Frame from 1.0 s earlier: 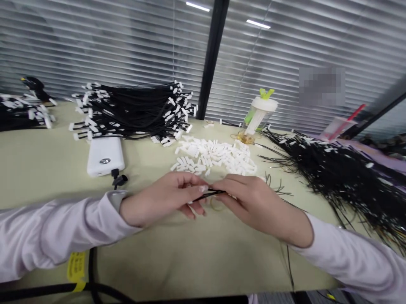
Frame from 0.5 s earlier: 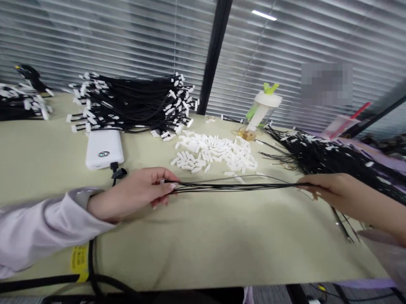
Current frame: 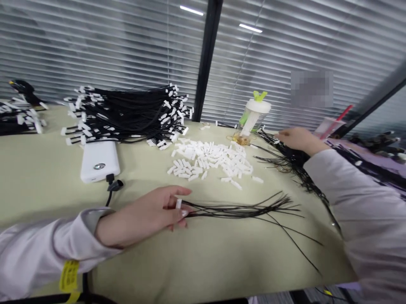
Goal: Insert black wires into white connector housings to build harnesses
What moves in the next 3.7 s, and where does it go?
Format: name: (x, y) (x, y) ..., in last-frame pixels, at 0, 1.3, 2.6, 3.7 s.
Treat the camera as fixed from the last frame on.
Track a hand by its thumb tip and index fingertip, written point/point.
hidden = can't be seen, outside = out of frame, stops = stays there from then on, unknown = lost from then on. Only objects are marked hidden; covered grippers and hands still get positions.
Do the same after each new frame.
bundle of black wires with a white connector: (241, 211) (238, 206) (233, 215) (233, 216)
left hand: (191, 211)/(195, 200) (197, 201)/(193, 199) (203, 207)/(198, 210) (199, 198)/(193, 204)
right hand: (271, 133)/(279, 137) (269, 192)/(270, 195) (198, 198)/(201, 201) (207, 202)/(214, 212)

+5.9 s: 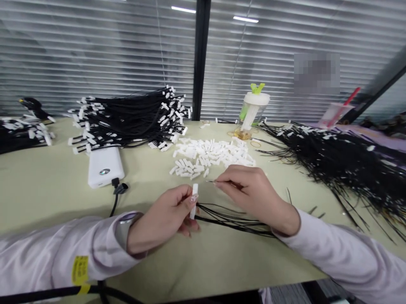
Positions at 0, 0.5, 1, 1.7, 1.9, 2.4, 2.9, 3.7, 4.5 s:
bundle of black wires with a white connector: (238, 222) (237, 224) (236, 225) (238, 235) (238, 235) (242, 211) (229, 221) (242, 223) (230, 225)
white connector housing: (195, 190) (196, 191) (197, 193) (199, 200) (199, 200) (188, 184) (197, 190) (198, 191) (199, 193)
left hand: (202, 197)/(194, 209) (203, 198)/(197, 211) (202, 199)/(198, 211) (205, 206)/(200, 218) (205, 206)/(200, 218) (196, 189)/(192, 202) (204, 197)/(198, 209) (203, 197)/(196, 210) (206, 199)/(199, 210)
right hand: (218, 185)/(213, 189) (213, 191)/(208, 196) (213, 192)/(210, 198) (213, 193)/(208, 201) (213, 195)/(209, 204) (243, 176)/(250, 182) (209, 204)/(210, 215) (299, 121)/(292, 110) (214, 188)/(211, 197)

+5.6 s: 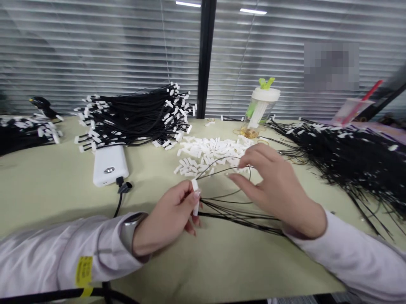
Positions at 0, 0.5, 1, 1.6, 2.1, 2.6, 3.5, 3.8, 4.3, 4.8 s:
bundle of black wires with a white connector: (240, 215) (233, 204) (230, 220) (230, 186) (245, 221) (250, 222) (242, 232) (242, 235) (241, 219) (224, 211)
white connector housing: (195, 185) (191, 181) (200, 190) (202, 190) (200, 188) (202, 190) (202, 193) (204, 194) (198, 187) (198, 185)
left hand: (204, 191)/(199, 204) (200, 187)/(197, 199) (207, 197)/(201, 208) (208, 198)/(204, 208) (206, 196)/(201, 207) (207, 198)/(201, 210) (209, 201)/(202, 214) (210, 202)/(203, 215) (205, 195)/(201, 208) (206, 193)/(200, 204)
right hand: (231, 178)/(236, 174) (241, 192)/(250, 198) (217, 206)/(224, 219) (216, 210)/(218, 217) (287, 149)/(278, 149) (267, 164)/(258, 148) (224, 191)/(221, 196) (224, 193)/(225, 201) (233, 179)/(233, 173) (216, 202)/(219, 214)

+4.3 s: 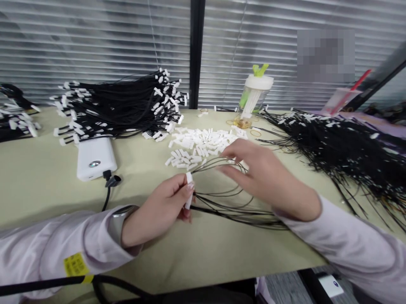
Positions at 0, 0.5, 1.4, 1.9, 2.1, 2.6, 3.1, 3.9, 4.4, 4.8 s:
bundle of black wires with a white connector: (232, 207) (215, 200) (213, 206) (233, 203) (231, 199) (219, 209) (225, 217) (217, 220) (217, 193) (205, 198)
white connector housing: (189, 178) (189, 176) (192, 180) (189, 176) (190, 177) (184, 176) (190, 183) (189, 187) (178, 171) (179, 172)
left hand: (196, 186)/(192, 198) (197, 184)/(191, 195) (200, 187)/(193, 199) (197, 184)/(191, 196) (198, 183)/(191, 195) (192, 184)/(188, 194) (196, 192)/(188, 202) (196, 195)/(190, 205) (186, 177)/(184, 186) (186, 179)/(182, 188)
right hand: (224, 168)/(224, 162) (207, 192)/(210, 203) (204, 196)/(211, 207) (289, 114)/(281, 105) (291, 103)/(291, 86) (202, 172)/(201, 180) (204, 174)/(205, 182) (202, 180)/(207, 189) (220, 166)/(226, 170) (202, 192)/(204, 204)

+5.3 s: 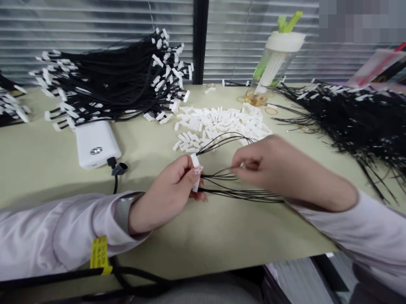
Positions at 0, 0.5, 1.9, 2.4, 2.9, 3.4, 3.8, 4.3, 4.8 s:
bundle of black wires with a white connector: (232, 184) (246, 186) (237, 200) (229, 180) (247, 180) (243, 191) stops
white connector housing: (195, 160) (199, 164) (202, 167) (196, 161) (197, 161) (201, 165) stops
left hand: (204, 168)/(200, 178) (206, 172)/(203, 182) (210, 175)/(205, 187) (205, 169)/(201, 180) (205, 169)/(201, 180) (209, 172)/(205, 183) stops

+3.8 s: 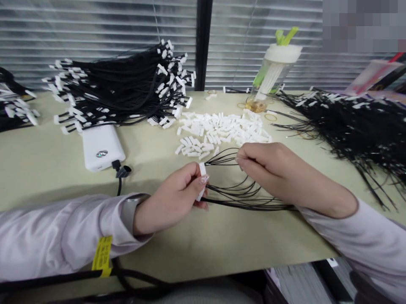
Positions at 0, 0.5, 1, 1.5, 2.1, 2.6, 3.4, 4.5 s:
bundle of black wires with a white connector: (244, 194) (243, 194) (242, 194) (240, 205) (230, 206) (228, 208) (232, 166) (244, 178)
white connector housing: (203, 170) (203, 170) (202, 171) (206, 175) (204, 176) (205, 177) (196, 165) (195, 162)
left hand: (209, 178)/(205, 188) (211, 178)/(206, 188) (212, 178)/(206, 189) (213, 183)/(207, 194) (213, 183)/(207, 194) (212, 184)/(208, 194) (203, 172)/(199, 184) (201, 169)/(200, 180)
right hand: (242, 161)/(252, 173) (242, 164)/(253, 175) (238, 165)/(245, 175) (227, 170)/(228, 180) (223, 177)/(220, 181) (221, 175)/(223, 179) (218, 194)/(218, 201) (319, 105)/(306, 93)

